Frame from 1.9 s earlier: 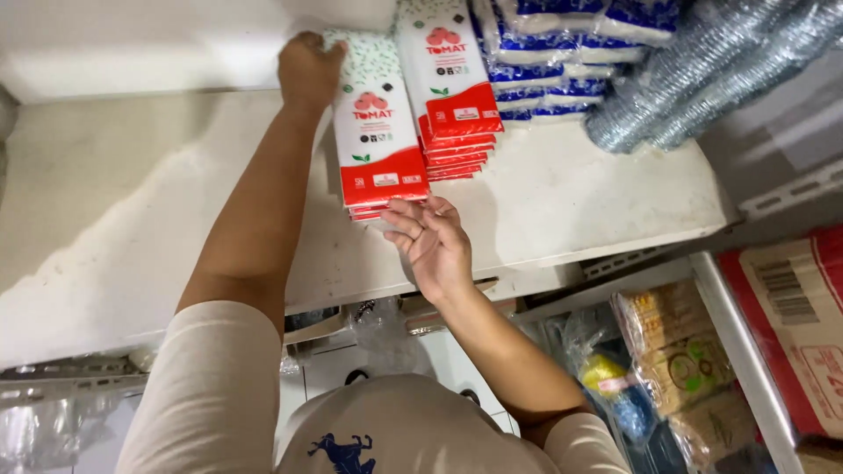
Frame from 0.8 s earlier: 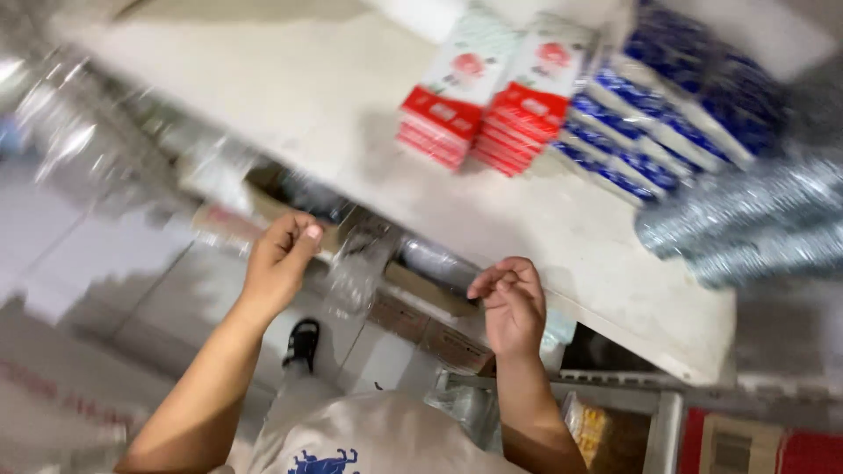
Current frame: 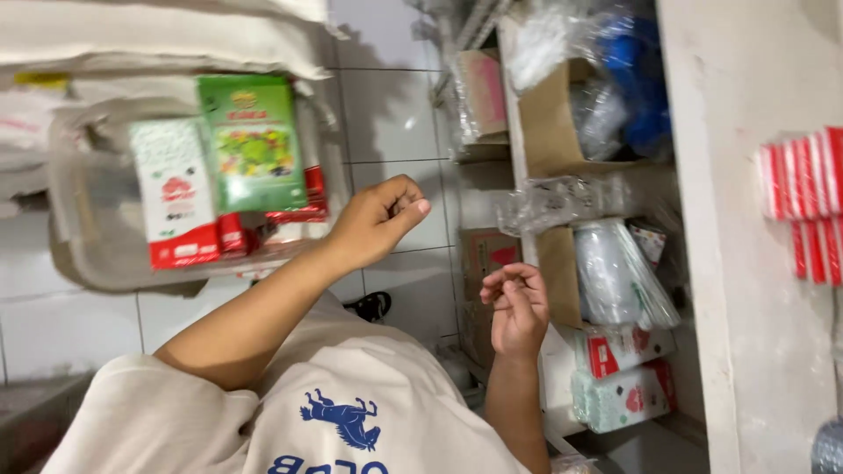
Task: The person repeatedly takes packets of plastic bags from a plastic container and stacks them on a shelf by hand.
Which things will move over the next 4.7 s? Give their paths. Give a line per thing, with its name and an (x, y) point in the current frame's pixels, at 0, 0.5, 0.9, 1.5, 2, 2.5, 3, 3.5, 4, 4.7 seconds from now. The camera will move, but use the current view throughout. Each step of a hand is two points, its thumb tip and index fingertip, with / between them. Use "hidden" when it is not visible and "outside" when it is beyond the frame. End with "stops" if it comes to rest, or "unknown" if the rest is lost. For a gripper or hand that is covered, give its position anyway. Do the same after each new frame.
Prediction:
white and red Tomat plastic bag packet: (175, 194) (175, 194) (207, 192) (213, 188) (219, 230) (11, 204) outside outside outside outside
left hand: (426, 206)/(418, 209) (191, 161)/(187, 173) (199, 150)/(184, 119) (196, 171)/(170, 127) (185, 201)/(171, 194) outside outside outside/(10, 170) outside outside
right hand: (511, 282)/(509, 269) (279, 269)/(276, 259) (251, 258)/(263, 248) (241, 241)/(249, 242) (250, 261)/(251, 252) (142, 238)/(138, 216) outside outside outside outside

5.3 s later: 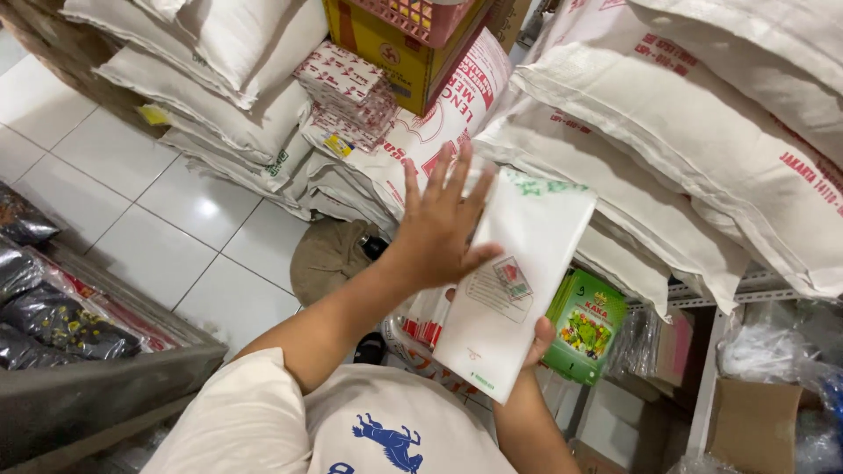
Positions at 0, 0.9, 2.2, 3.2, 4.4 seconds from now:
white and red Tomat plastic bag packet: (514, 283) (565, 324) outside outside outside
left hand: (508, 252)/(493, 170) (562, 281)/(571, 276) outside outside outside
right hand: (534, 313)/(511, 252) (519, 344)/(588, 317) outside outside outside

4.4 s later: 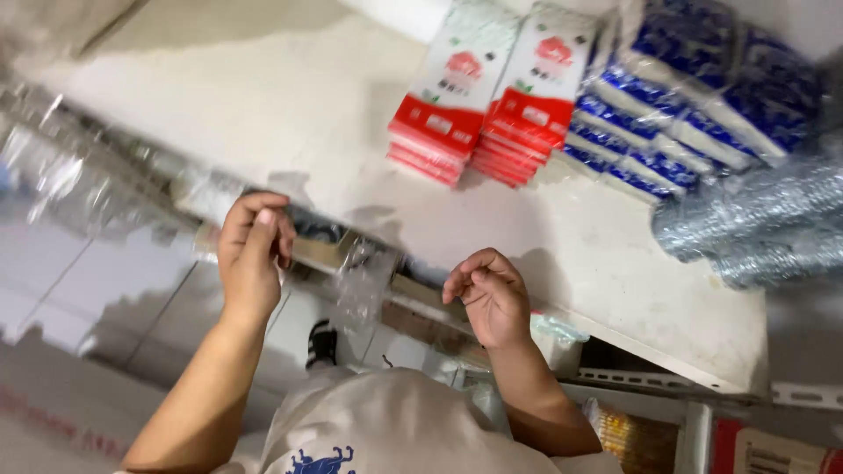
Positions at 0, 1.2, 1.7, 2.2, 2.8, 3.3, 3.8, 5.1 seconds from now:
left hand: (267, 212)/(281, 202) outside outside outside outside outside outside outside
right hand: (479, 273)/(470, 268) outside outside outside outside outside outside outside

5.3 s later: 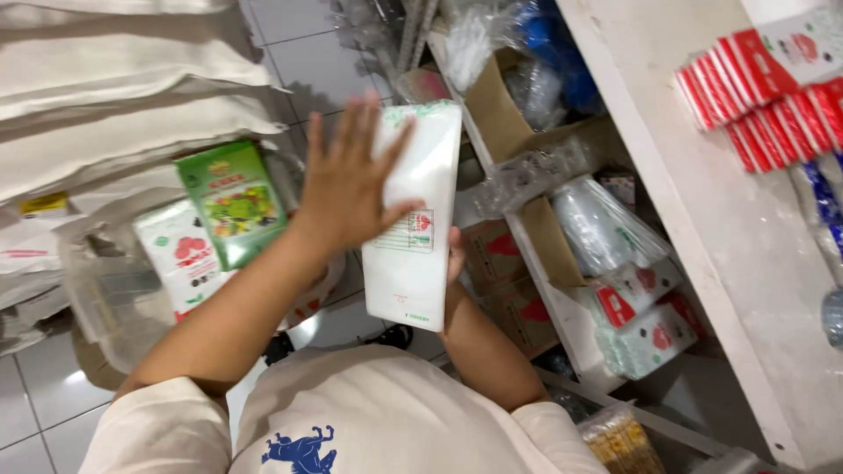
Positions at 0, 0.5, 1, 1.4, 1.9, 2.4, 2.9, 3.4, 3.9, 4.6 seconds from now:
white and red Tomat plastic bag packet: (412, 215) (574, 236) (666, 173) (801, 60) (831, 40) (791, 72) outside stops
white and red Tomat plastic bag packet: (184, 257) (184, 257) (184, 257) (184, 257) (184, 257) (184, 257) (184, 257) (184, 257) (184, 257) (209, 245)
left hand: (426, 212)/(414, 130) (556, 226)/(531, 160) (635, 139)/(639, 134) (775, 33)/(780, 40) (797, 51)/(790, 53) (792, 32)/(782, 39) (653, 74)/(660, 74) (462, 193)/(468, 186) (336, 256)/(341, 265) (168, 237)/(147, 216)
right hand: (459, 228)/(418, 207) (558, 250)/(533, 225) (588, 237)/(578, 215) (694, 174)/(674, 170) (773, 104)/(805, 109) (743, 119)/(764, 103) (717, 194)/(719, 170) (550, 205)/(538, 179) (384, 268)/(365, 262) (264, 288)/(261, 277)

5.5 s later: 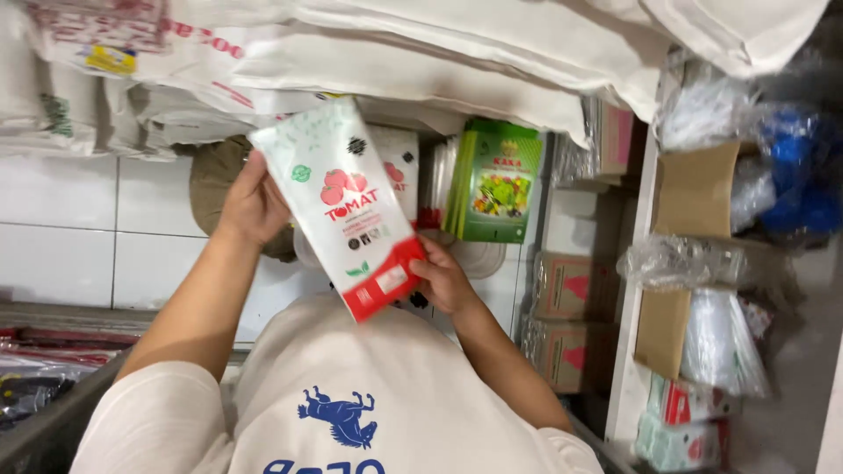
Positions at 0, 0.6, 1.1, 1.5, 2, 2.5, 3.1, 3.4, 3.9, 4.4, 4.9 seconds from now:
white and red Tomat plastic bag packet: (342, 208) (353, 158) (401, 199) (398, 199) (590, 212) (695, 310) (744, 336) (755, 331) outside outside outside
left hand: (256, 150)/(296, 140) (254, 145)/(365, 115) (335, 153)/(398, 139) (338, 147)/(421, 142) (559, 399)/(627, 347) (716, 383)/(798, 350) (801, 314)/(797, 306) outside outside outside outside
right hand: (413, 263)/(400, 236) (309, 313)/(308, 231) (372, 155)/(417, 64) (394, 150)/(450, 71) (630, 259)/(603, 180) (749, 334)/(733, 263) (774, 368)/(832, 337) (730, 389)/(706, 374) outside outside outside

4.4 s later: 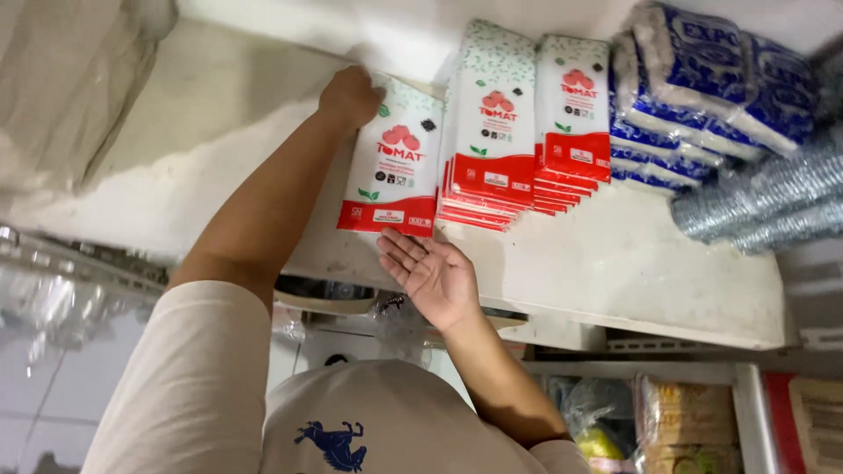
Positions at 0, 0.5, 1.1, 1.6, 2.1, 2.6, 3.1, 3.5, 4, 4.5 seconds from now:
white and red Tomat plastic bag packet: (395, 158) (413, 148) (353, 143) (353, 143) (353, 143) hidden hidden hidden hidden hidden
left hand: (382, 89)/(366, 86) (408, 79)/(378, 57) (350, 329)/(346, 320) outside outside outside outside outside outside outside
right hand: (431, 240)/(402, 231) (464, 240)/(443, 223) (522, 337)/(495, 326) (507, 434)/(476, 422) outside outside outside outside outside outside

